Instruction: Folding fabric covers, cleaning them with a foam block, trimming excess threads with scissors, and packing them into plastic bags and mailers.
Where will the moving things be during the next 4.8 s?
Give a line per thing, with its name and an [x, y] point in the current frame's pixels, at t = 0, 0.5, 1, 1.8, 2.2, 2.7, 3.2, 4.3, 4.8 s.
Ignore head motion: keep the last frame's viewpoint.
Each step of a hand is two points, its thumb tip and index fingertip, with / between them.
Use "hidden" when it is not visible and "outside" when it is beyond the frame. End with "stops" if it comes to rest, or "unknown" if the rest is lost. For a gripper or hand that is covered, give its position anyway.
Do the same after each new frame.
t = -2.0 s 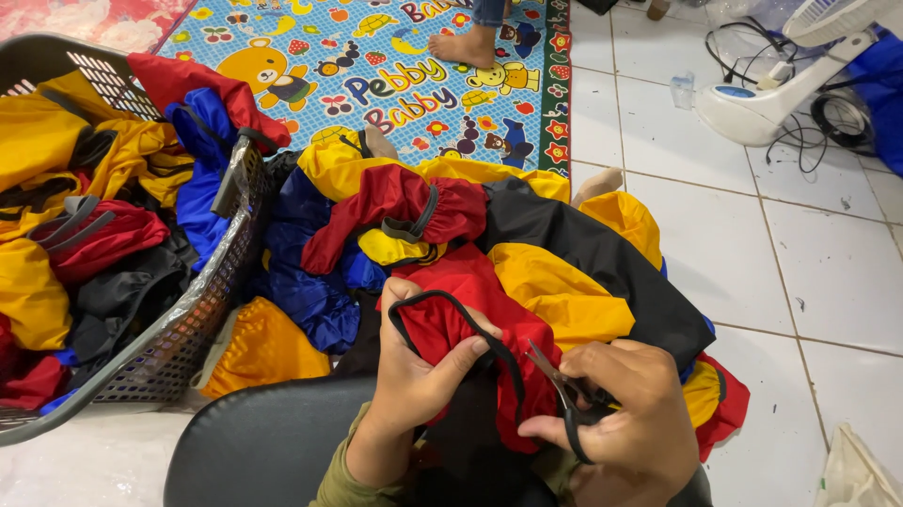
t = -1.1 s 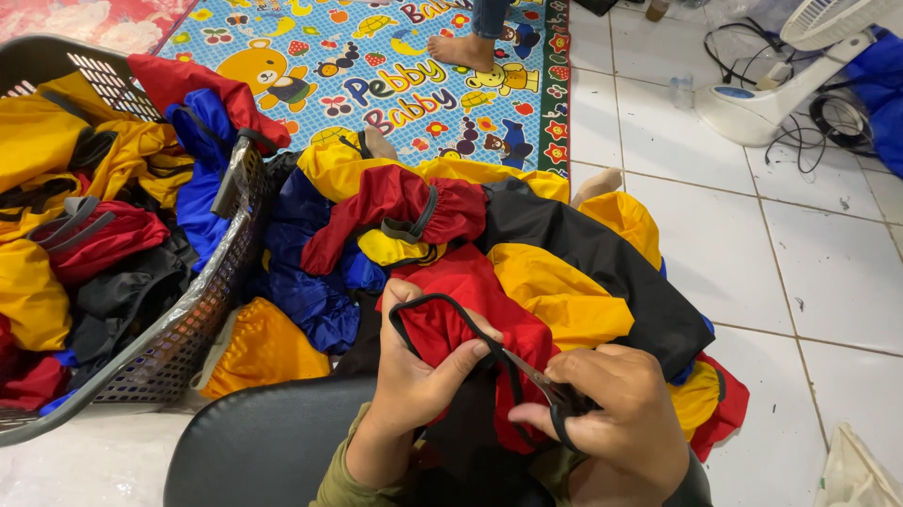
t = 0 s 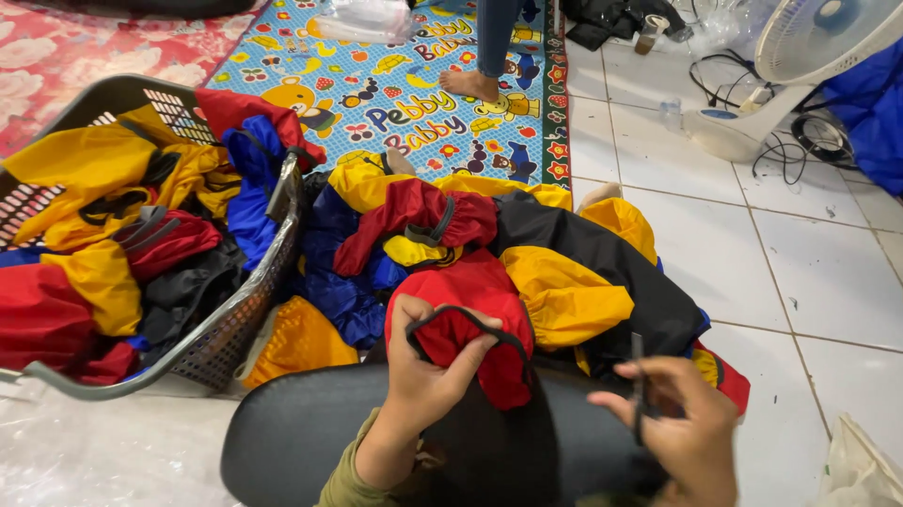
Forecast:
red fabric seat cover: [466, 321] [436, 402] [413, 456] [436, 489] [532, 465] [471, 442] [476, 401] [476, 428] [479, 462]
black motorcycle seat: [466, 437] [466, 437] [466, 437] [466, 437] [466, 437] [466, 437] outside outside [416, 385]
left hand: [488, 335]/[441, 329] [459, 474]/[411, 477] outside outside outside [176, 411]/[218, 420] [243, 450]/[262, 427] [225, 425]/[229, 418] [247, 446]/[253, 436]

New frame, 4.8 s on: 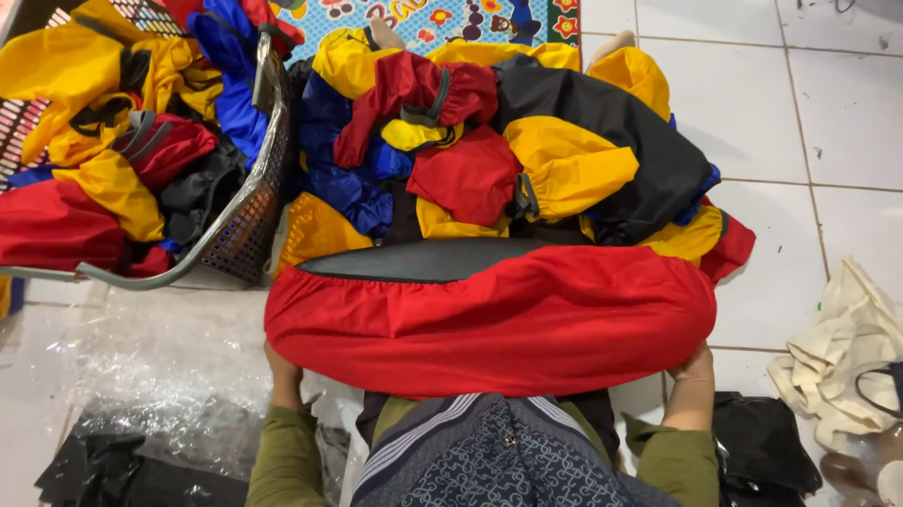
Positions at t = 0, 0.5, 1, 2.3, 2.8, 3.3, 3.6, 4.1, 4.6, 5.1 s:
red fabric seat cover: [494, 321] [499, 320] [474, 300] [501, 290] [494, 292] [479, 297] [475, 305] [477, 304] [473, 304] [477, 296]
yellow foam block: hidden hidden hidden [634, 433] [519, 346] [521, 319] [622, 235] [596, 208] [620, 207] [702, 220]
left hand: [289, 325]/[293, 318] [320, 290]/[309, 270] [320, 225]/[319, 225] [480, 299]/[479, 265] [519, 359]/[528, 327] [523, 370]/[519, 369] [523, 353]/[521, 321] [476, 321]/[479, 298] [469, 317]/[462, 315] [469, 305]/[462, 306]
right hand: [672, 305]/[661, 301] [695, 242]/[691, 233] [600, 233]/[604, 228] [623, 451]/[633, 436] [523, 353]/[523, 333] [528, 322]/[521, 316] [622, 240]/[633, 251] [594, 208]/[601, 230] [623, 215]/[633, 227] [696, 237]/[712, 240]

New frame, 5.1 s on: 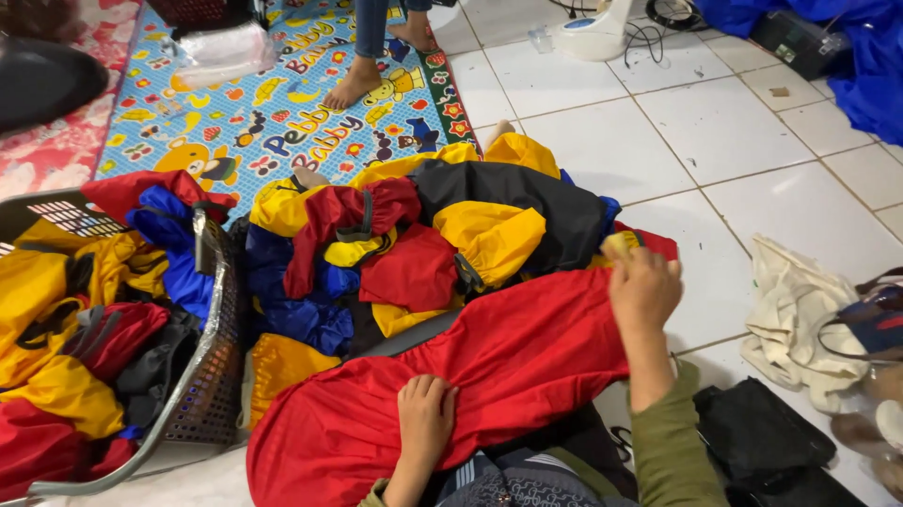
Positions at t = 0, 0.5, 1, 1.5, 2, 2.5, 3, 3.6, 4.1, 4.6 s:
red fabric seat cover: [459, 377] [467, 382] [464, 376] [462, 381] [468, 372] [464, 380] [495, 382] [491, 381] [502, 364] [484, 373]
yellow foam block: [618, 248] [663, 302] [625, 330] [448, 378] [401, 417] [616, 262] [658, 265] [403, 300] [386, 313] [383, 326]
left hand: [454, 389]/[447, 392] [445, 361]/[437, 351] [442, 413]/[422, 374] [369, 461]/[311, 434] [285, 452]/[246, 454] [253, 459]/[244, 461] [286, 458]/[281, 463] [411, 464]/[340, 467] [415, 458]/[357, 451] [400, 473]/[375, 461]
right hand: [620, 263]/[633, 261] [659, 315]/[675, 316] [634, 342]/[643, 343] [461, 382]/[455, 375] [411, 421]/[421, 413] [620, 252]/[628, 259] [666, 262]/[685, 273] [411, 309]/[421, 328] [395, 326]/[406, 318] [387, 335]/[378, 318]

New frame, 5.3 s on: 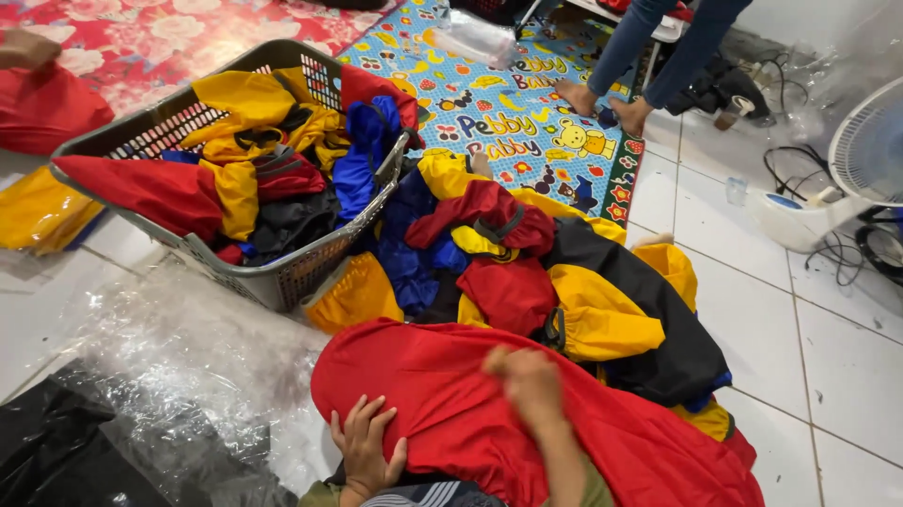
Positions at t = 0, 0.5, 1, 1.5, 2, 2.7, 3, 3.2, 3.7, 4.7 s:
yellow foam block: [495, 362] [496, 338] [481, 341] [474, 339] [525, 364] [673, 426] [520, 458] [683, 459] [703, 463] [561, 386]
left hand: [404, 441]/[394, 415] [403, 438]/[393, 410] [404, 438]/[395, 412] [403, 436]/[395, 411] [404, 437]/[394, 413] [474, 466]/[489, 424] [441, 463]/[457, 450] [439, 436]/[454, 414] [478, 455]/[487, 407] [470, 467]/[469, 407]
right hand: [506, 370]/[488, 365] [506, 342]/[507, 333] [476, 343]/[483, 348] [477, 345]/[483, 351] [536, 372]/[516, 368] [670, 440]/[679, 427] [529, 477]/[521, 454] [685, 482]/[694, 459] [702, 479]/[717, 462] [573, 394]/[582, 389]

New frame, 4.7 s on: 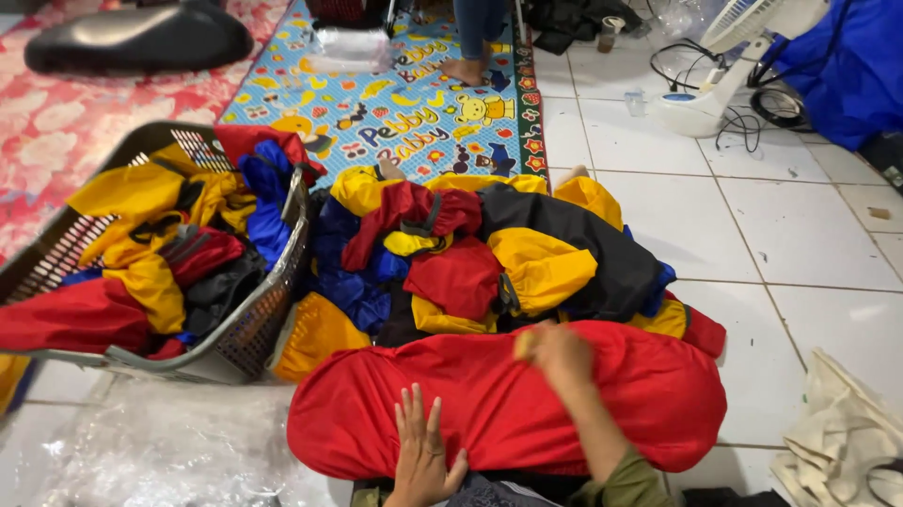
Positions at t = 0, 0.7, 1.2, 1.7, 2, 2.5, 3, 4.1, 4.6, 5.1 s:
red fabric seat cover: [505, 399] [507, 396] [504, 397] [503, 395] [505, 394] [505, 393] [505, 394] [504, 381] [508, 380] [501, 388]
yellow foam block: [525, 345] [468, 318] [451, 343] [473, 325] [454, 360] [431, 389] [418, 416] [405, 308] [378, 314] [401, 341]
left hand: [465, 452]/[438, 400] [465, 454]/[442, 403] [466, 449]/[444, 402] [468, 445]/[451, 404] [464, 443]/[463, 410] [467, 439]/[457, 444] [463, 449]/[456, 454] [424, 439]/[353, 409] [425, 440]/[370, 416] [418, 440]/[373, 409]
right hand: [537, 348]/[544, 340] [478, 327]/[477, 323] [462, 347]/[466, 344] [480, 327]/[490, 325] [465, 360]/[470, 351] [437, 392]/[441, 382] [424, 412]/[429, 407] [414, 323]/[398, 313] [391, 318]/[393, 319] [413, 341]/[417, 343]

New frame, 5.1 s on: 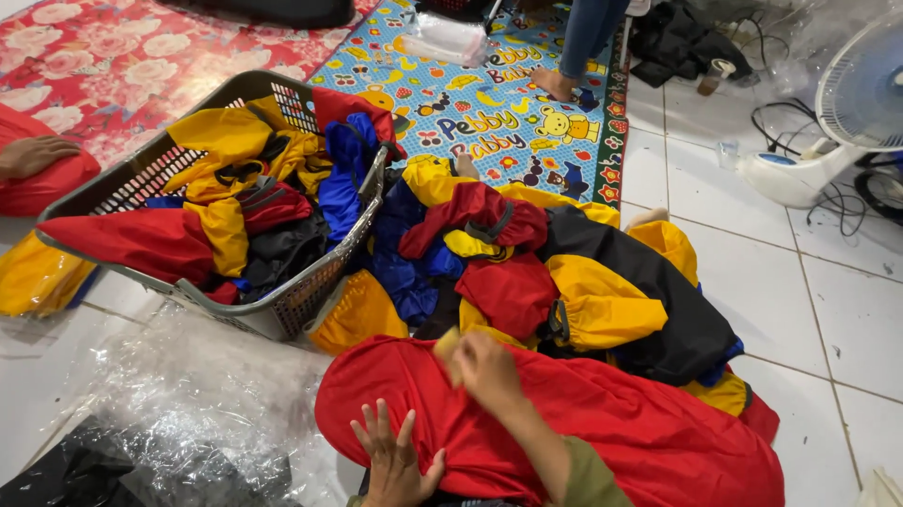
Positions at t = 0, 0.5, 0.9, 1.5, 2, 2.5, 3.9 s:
red fabric seat cover: [543, 425] [542, 428] [547, 427] [564, 429] [562, 435] [548, 431] [530, 439]
yellow foam block: [449, 348] [511, 415] [708, 405] [727, 467] outside [740, 464] [530, 416]
left hand: [442, 453]/[410, 411] [494, 452]/[492, 402] [498, 437]/[487, 390] [529, 456]/[533, 419] [489, 476]/[495, 448] [469, 487]/[469, 480] [322, 356]/[348, 375]
right hand: [460, 351]/[464, 354] [522, 435]/[522, 427] [719, 419]/[725, 425] [726, 483]/[744, 496] outside [738, 470]/[754, 471] [533, 424]/[540, 417]

